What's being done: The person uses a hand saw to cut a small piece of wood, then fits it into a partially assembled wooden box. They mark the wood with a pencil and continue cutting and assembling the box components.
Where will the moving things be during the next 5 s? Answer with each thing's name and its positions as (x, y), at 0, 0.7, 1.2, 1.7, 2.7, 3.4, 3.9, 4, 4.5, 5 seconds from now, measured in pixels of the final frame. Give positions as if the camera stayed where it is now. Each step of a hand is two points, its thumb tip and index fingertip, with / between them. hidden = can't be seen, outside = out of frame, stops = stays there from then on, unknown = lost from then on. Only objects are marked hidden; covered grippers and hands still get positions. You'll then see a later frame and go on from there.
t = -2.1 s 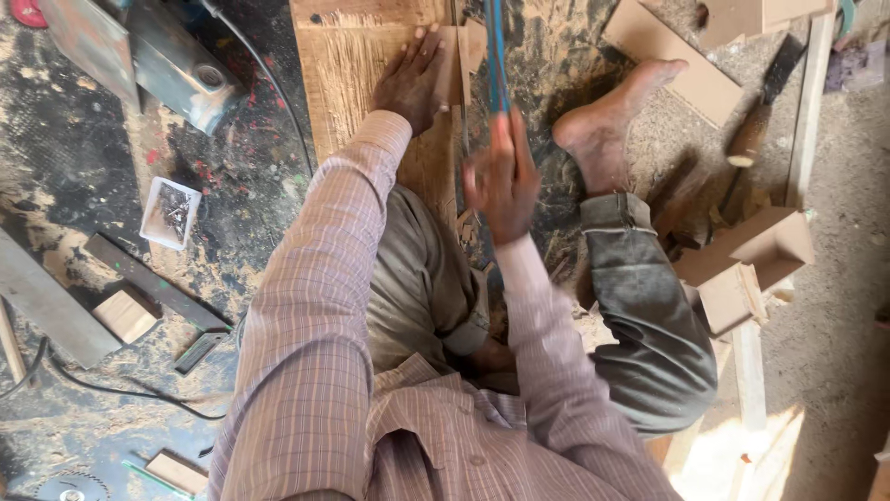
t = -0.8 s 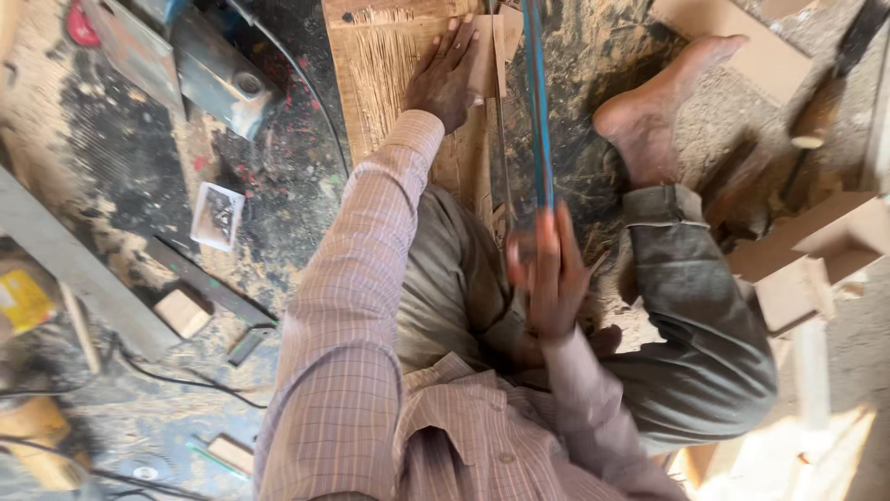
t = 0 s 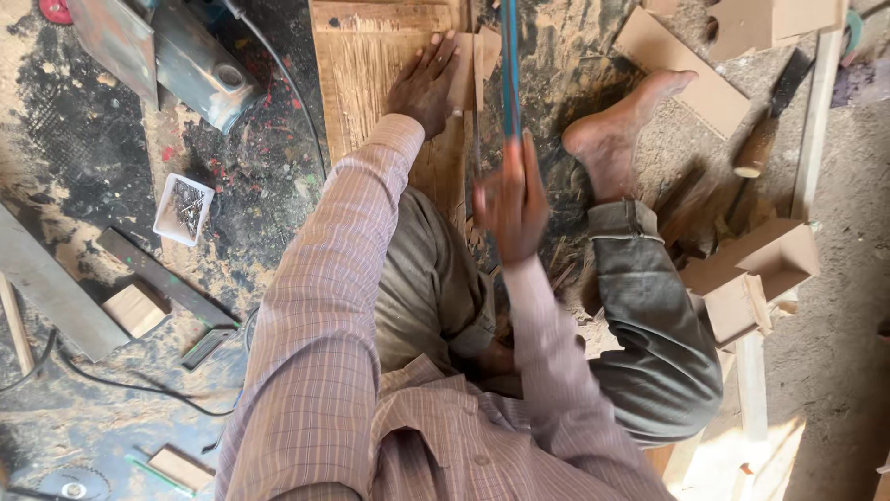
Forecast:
blue hacksaw with red handle: (509, 90) (516, 96) (501, 126) (515, 129) stops
small rectangular wood panel: (458, 74) (436, 74) (431, 45) (462, 186) (533, 293) (538, 343) (540, 357) (538, 352) (530, 340) (533, 335)
left hand: (451, 105)/(457, 42) (449, 112)/(443, 40) (455, 89)/(442, 36) (439, 167)/(449, 145) (500, 299)/(507, 277) (492, 346)/(520, 336) (484, 358)/(513, 355) (486, 352)/(514, 347) (487, 347)/(511, 334) (489, 344)/(514, 331)
right hand: (507, 169)/(531, 133) (541, 189)/(520, 199) (515, 185)/(523, 175) (501, 200)/(547, 170) (511, 307)/(601, 269) (564, 354)/(610, 309) (595, 351)/(609, 326) (567, 361)/(611, 332) (586, 345)/(594, 315) (567, 333)/(591, 300)

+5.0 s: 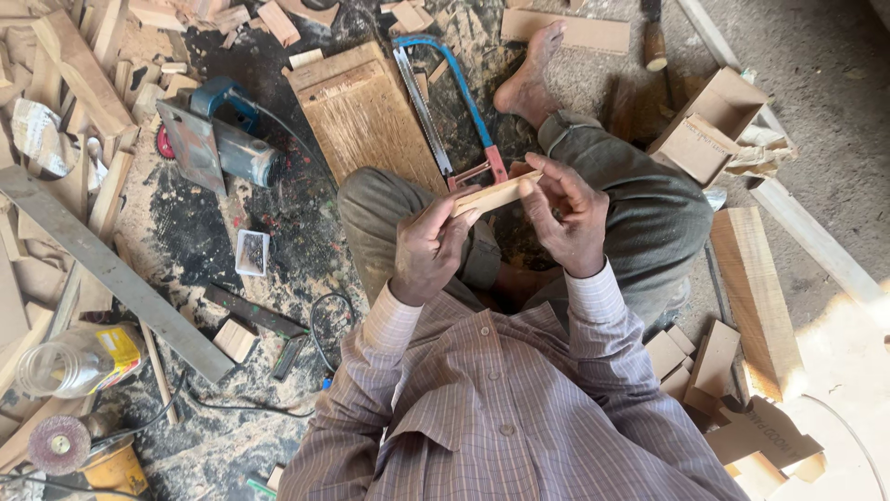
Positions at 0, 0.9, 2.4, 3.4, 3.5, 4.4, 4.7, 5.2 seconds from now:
small rectangular wood panel: (496, 195) (498, 198) (500, 201) (483, 197) (480, 198) stops
left hand: (465, 212)/(473, 187) (473, 214)/(484, 188) (479, 218)/(486, 193) (506, 231)/(482, 167) (503, 231)/(477, 166) (503, 234)/(477, 172) stops
right hand: (523, 187)/(528, 156) (485, 222)/(513, 161) (485, 225)/(505, 176) (509, 218)/(499, 189) (502, 224)/(493, 200) (505, 226)/(512, 222) (502, 227)/(509, 225) (507, 221)/(513, 221)

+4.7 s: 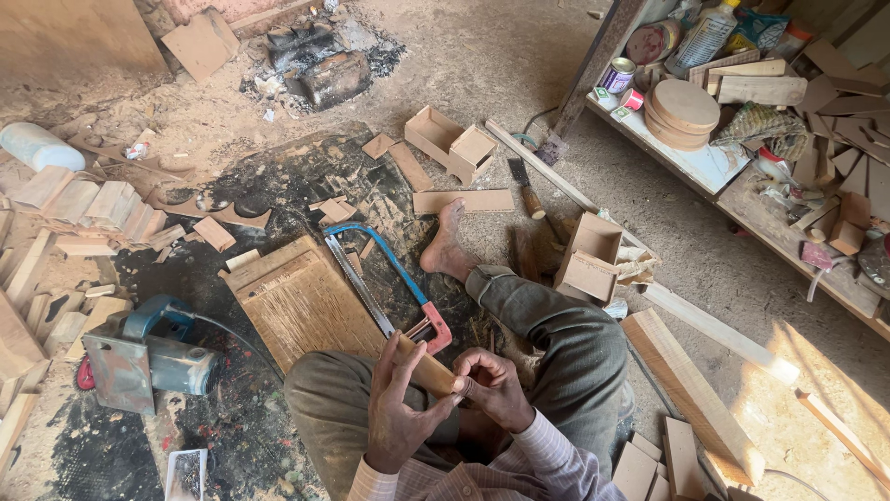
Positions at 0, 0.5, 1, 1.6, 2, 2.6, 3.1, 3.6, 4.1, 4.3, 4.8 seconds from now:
small rectangular wood panel: (427, 369) (432, 367) (429, 364) (434, 363) (434, 364) (434, 363) (445, 363) (459, 366) (449, 366) (431, 371) (409, 376)
left hand: (457, 397)/(422, 342) (458, 392)/(421, 339) (460, 388)/(422, 338) (465, 388)/(431, 338) (463, 390)/(428, 338) (462, 385)/(428, 337) (466, 386)/(441, 336) (483, 400)/(441, 330) (472, 390)/(438, 325) (453, 399)/(427, 351) (427, 405)/(421, 376)
right hand: (456, 383)/(462, 379) (460, 377)/(465, 374) (458, 368)/(463, 366) (461, 373)/(462, 365) (457, 374)/(466, 371) (459, 369)/(468, 368) (469, 368)/(456, 354) (489, 383)/(458, 352) (479, 379)/(483, 377) (570, 347)/(570, 345) (579, 298)/(599, 292)

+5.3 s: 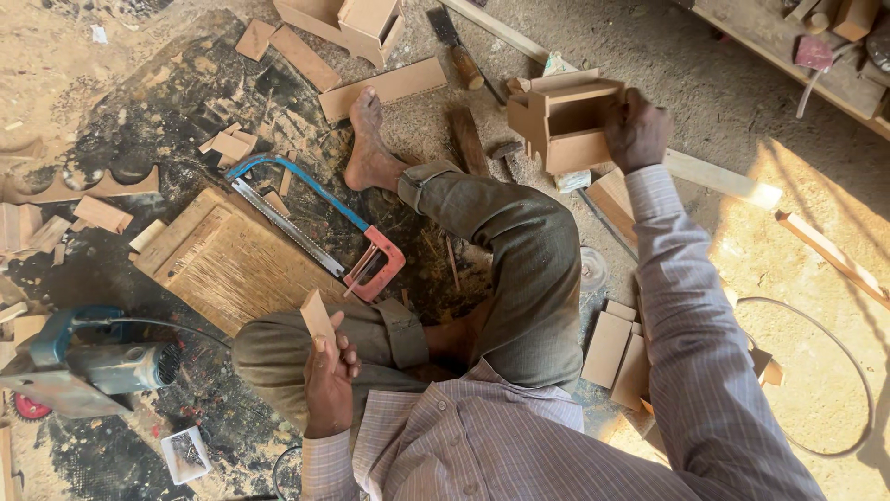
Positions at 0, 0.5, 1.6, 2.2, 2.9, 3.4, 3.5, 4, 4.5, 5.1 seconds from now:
small rectangular wood panel: (320, 326) (261, 369) (234, 226) (247, 219) (236, 233) (240, 236) (244, 236) (251, 232) (252, 237) (254, 240)
partly assembled wooden box: (570, 125) (420, 181) (257, 270) (253, 267) (247, 285) stops
left hand: (321, 342)/(337, 316) (290, 386)/(260, 370) (247, 253)/(203, 223) (259, 241)/(220, 214) (228, 266)/(201, 239) (228, 276)/(213, 256) (230, 275)/(217, 255) (240, 277)/(220, 244) (241, 280)/(216, 252) (244, 285)/(207, 254)
right hand: (617, 91)/(620, 109) (503, 109)/(501, 121) (286, 210)/(297, 204) (285, 220)/(278, 196) (269, 232)/(245, 193) (279, 233)/(254, 201) (280, 228)/(258, 198) (289, 222)/(261, 191) stops

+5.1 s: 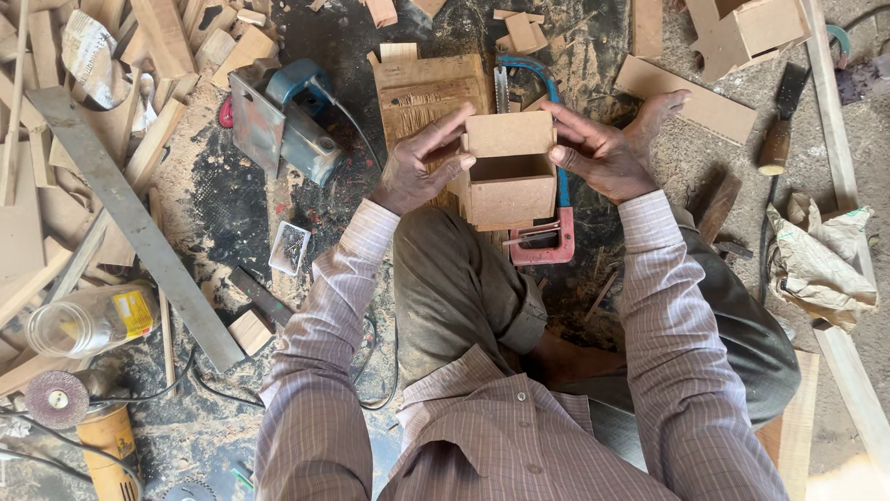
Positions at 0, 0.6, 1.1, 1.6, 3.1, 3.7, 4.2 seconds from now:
small rectangular wood panel: (509, 134) (508, 136) (506, 139) (505, 143) (497, 140) (488, 134) (501, 138)
left hand: (469, 163)/(465, 111) (461, 157)/(463, 112) (465, 168)/(459, 131) (465, 171)/(459, 139) (457, 162)/(460, 133) (452, 159)/(451, 127) (497, 168)/(459, 117)
right hand: (555, 152)/(546, 103) (555, 155)/(546, 107) (553, 158)/(545, 109) (554, 158)/(548, 111) (543, 156)/(536, 115) (536, 149)/(527, 105) (553, 157)/(546, 112)

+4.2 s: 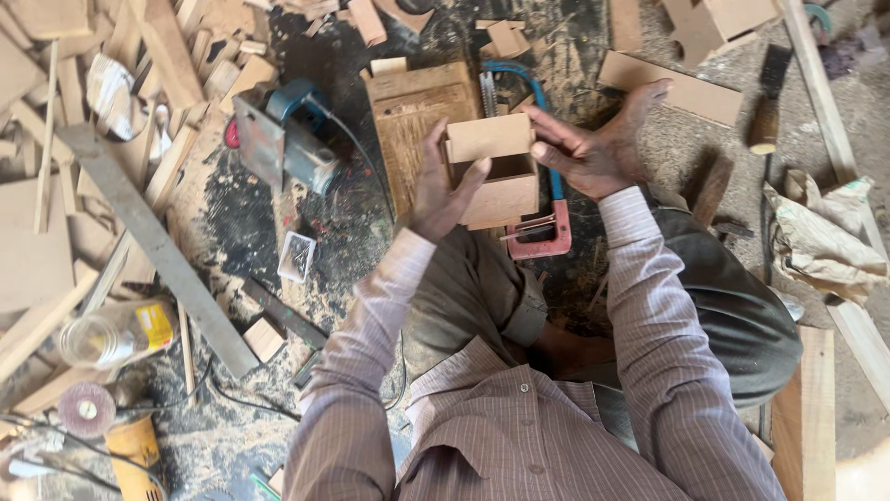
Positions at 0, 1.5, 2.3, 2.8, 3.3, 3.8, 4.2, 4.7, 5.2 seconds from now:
left hand: (485, 165)/(446, 122) (460, 174)/(446, 135) (444, 164)/(446, 136) (444, 165)/(442, 134) (446, 166)/(442, 135) (444, 162)/(440, 129) (452, 176)/(424, 122) (507, 206)/(496, 162) (540, 192)/(525, 146)
right hand: (539, 152)/(530, 110) (535, 158)/(525, 115) (523, 160)/(513, 116) (518, 155)/(507, 112) (519, 156)/(506, 112) (519, 154)/(508, 108) (518, 153)/(509, 110) (533, 157)/(523, 115) (536, 159)/(530, 113)

